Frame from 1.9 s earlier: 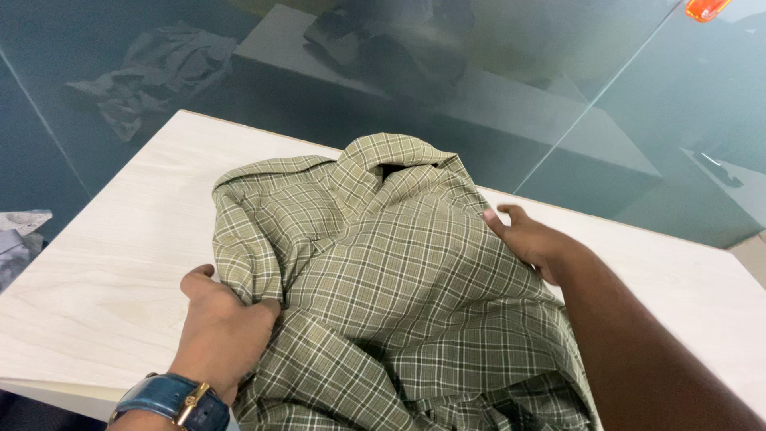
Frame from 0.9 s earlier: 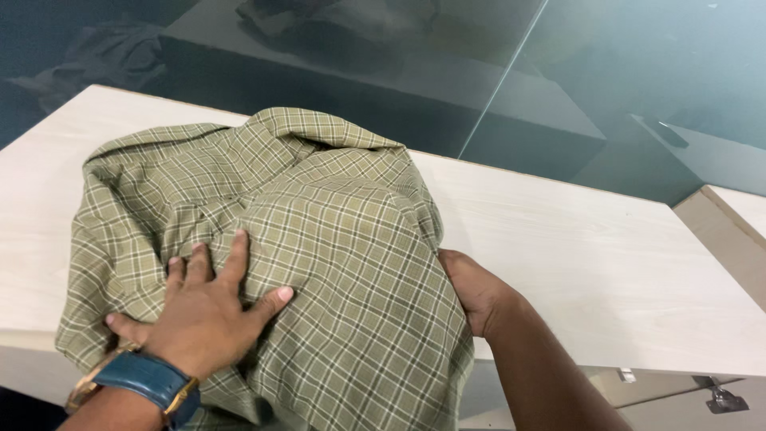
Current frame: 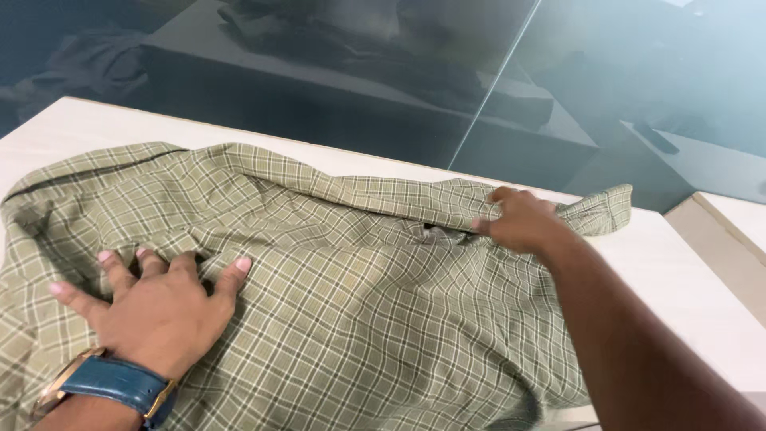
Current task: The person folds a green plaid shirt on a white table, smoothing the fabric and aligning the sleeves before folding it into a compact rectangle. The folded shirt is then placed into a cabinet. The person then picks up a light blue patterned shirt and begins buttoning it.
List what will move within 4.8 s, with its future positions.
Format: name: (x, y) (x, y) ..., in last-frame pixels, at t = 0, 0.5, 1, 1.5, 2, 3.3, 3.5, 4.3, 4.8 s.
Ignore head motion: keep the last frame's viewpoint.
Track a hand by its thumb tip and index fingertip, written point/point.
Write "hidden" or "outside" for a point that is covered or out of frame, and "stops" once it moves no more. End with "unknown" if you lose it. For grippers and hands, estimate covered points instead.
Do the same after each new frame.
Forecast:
green plaid shirt: (329, 311) (317, 311) (306, 295) (322, 298) (319, 286) (280, 297) (285, 306) (368, 294) (359, 289)
left hand: (238, 266)/(180, 269) (249, 272)/(181, 256) (267, 283)/(205, 240) (249, 286)/(185, 244) (201, 257)/(127, 231) unknown
right hand: (472, 223)/(495, 197) (378, 215)/(394, 188) (369, 133)/(368, 123) (387, 220)/(391, 207) (492, 309)/(503, 293) (522, 332)/(523, 333) (555, 283)/(559, 287) (497, 280)/(536, 257) (479, 241)/(506, 215)

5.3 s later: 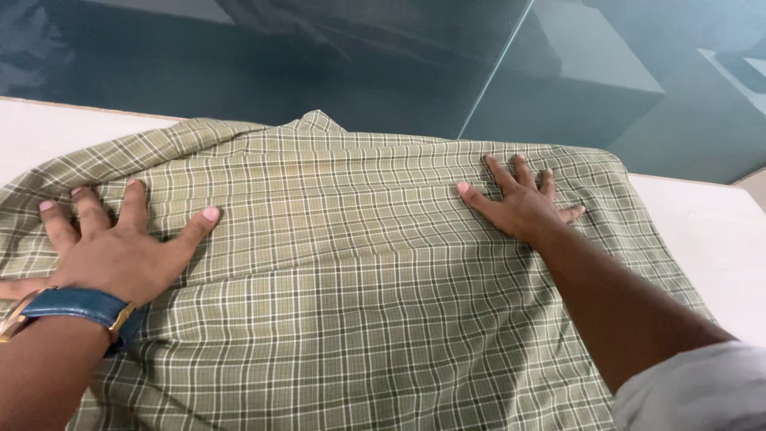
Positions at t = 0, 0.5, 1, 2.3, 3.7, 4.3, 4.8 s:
green plaid shirt: (347, 275) (355, 280) (362, 283) (378, 273) (331, 283) (355, 281) (362, 278)
left hand: (211, 222)/(129, 193) (220, 232)/(147, 198) (218, 248)/(145, 210) (266, 146)/(248, 117) (208, 196)/(205, 194) (317, 187)/(258, 165) (254, 123)/(246, 122)
right hand: (459, 191)/(490, 160) (501, 220)/(536, 192) (572, 285)/(613, 259) (406, 248)/(444, 212) (371, 148)/(366, 167) (376, 186)/(385, 196) (384, 196)/(387, 213)

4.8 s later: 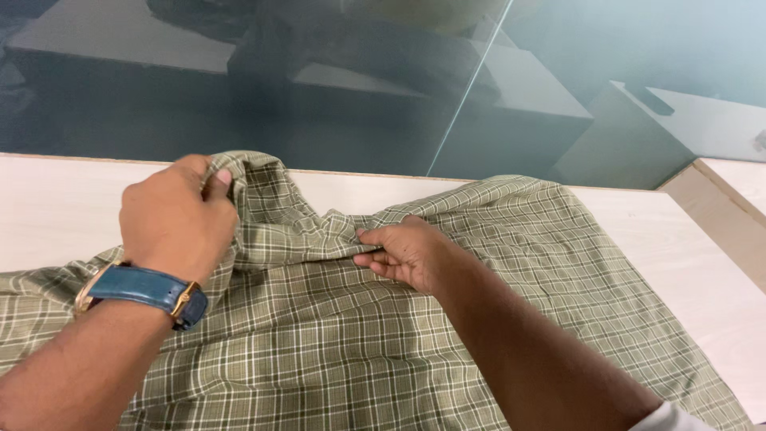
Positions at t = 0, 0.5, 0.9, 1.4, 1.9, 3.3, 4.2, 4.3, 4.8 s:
green plaid shirt: (347, 317) (327, 330) (328, 339) (326, 325) (334, 322) (325, 314) stops
left hand: (228, 173)/(218, 172) (249, 234)/(275, 202) (273, 336)/(282, 307) (224, 318)/(177, 234) (224, 275)/(187, 220) (101, 240)/(49, 218) (121, 255)/(72, 203) (119, 259)/(75, 201) (128, 278)/(112, 207)
right hand: (361, 232)/(365, 248) (358, 136)/(347, 204) (281, 143)/(268, 156) (501, 91)/(465, 88) (559, 229)/(534, 231) (582, 243)/(575, 265) (569, 234)/(580, 238) (552, 239)/(570, 225) (516, 244)/(513, 211)

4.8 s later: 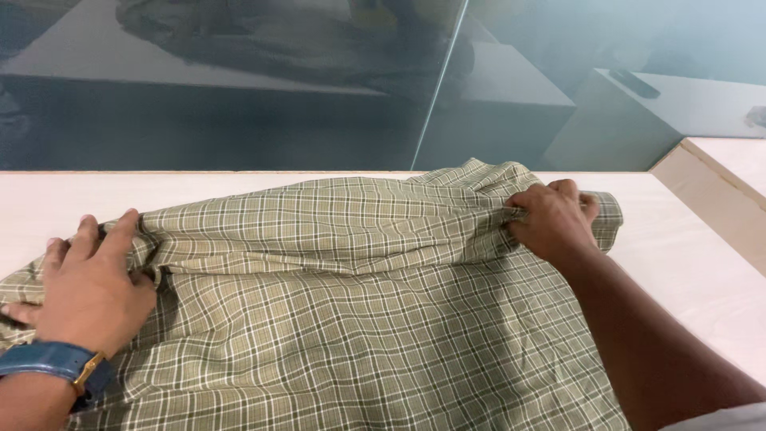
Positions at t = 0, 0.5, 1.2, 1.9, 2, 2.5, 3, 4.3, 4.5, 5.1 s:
left hand: (142, 283)/(124, 215) (139, 274)/(128, 213) (140, 281)/(110, 204) (164, 274)/(161, 220) (152, 274)/(153, 224) (173, 273)/(157, 227) (180, 237)/(143, 215) (90, 241)/(82, 245) (79, 221)/(96, 231) (75, 206)/(32, 206)
right hand: (515, 232)/(510, 200) (552, 267)/(583, 227) (622, 253)/(616, 239) (557, 241)/(546, 218) (562, 214)/(550, 188) (540, 256)/(519, 210) (448, 214)/(458, 184) (456, 197)/(478, 192) (465, 191)/(489, 190) (453, 151)/(485, 138)

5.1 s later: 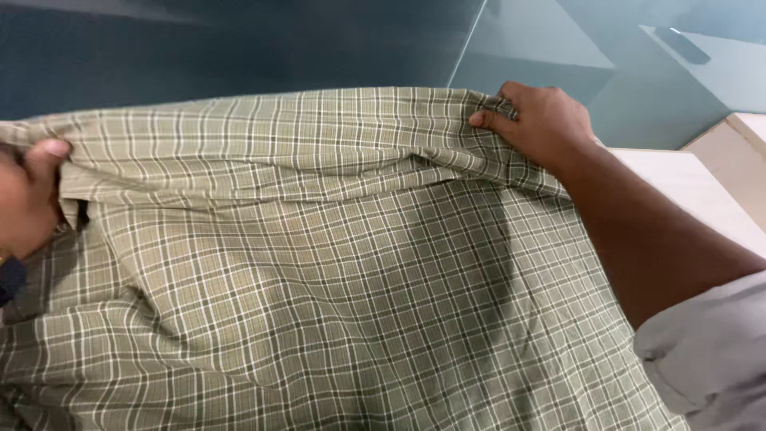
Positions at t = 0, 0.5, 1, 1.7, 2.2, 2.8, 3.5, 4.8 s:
green plaid shirt: (341, 263) (351, 280) (347, 282) (341, 291) (343, 292) (341, 289) (327, 288) (323, 304)
left hand: (79, 160)/(36, 157) (177, 240)/(102, 174) (175, 270)/(132, 199) (141, 263)/(131, 233) (138, 258)/(123, 236) (125, 225)/(101, 226) (92, 262)/(61, 204) (61, 263)/(28, 244)
right hand: (473, 126)/(508, 114) (439, 201)/(470, 163) (441, 226)/(461, 169) (459, 216)/(461, 170) (524, 217)/(514, 198) (523, 214)/(520, 190) (475, 212)/(472, 157) (543, 251)/(536, 207)

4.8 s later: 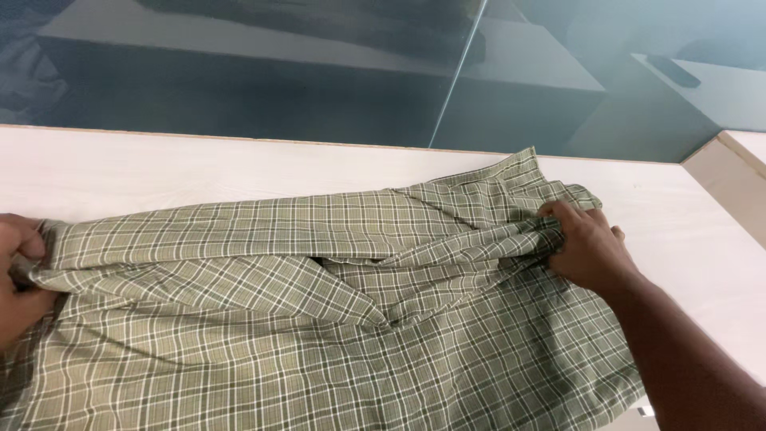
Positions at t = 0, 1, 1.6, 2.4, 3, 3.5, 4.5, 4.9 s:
green plaid shirt: (329, 317) (336, 318) (341, 317) (341, 320) (342, 316) (347, 318) (360, 309) (350, 309)
left hand: (71, 277)/(38, 259) (212, 303)/(188, 274) (192, 221)/(185, 213) (277, 289)/(250, 214) (305, 258)/(258, 261) (237, 235)/(231, 219) (287, 363)/(268, 316) (212, 263)/(192, 245)
right hand: (556, 262)/(548, 215) (517, 267)/(527, 246) (467, 280)/(460, 244) (459, 209)/(480, 186) (504, 251)/(521, 231) (569, 227)/(577, 225) (561, 313)/(571, 314) (537, 225)/(545, 195)

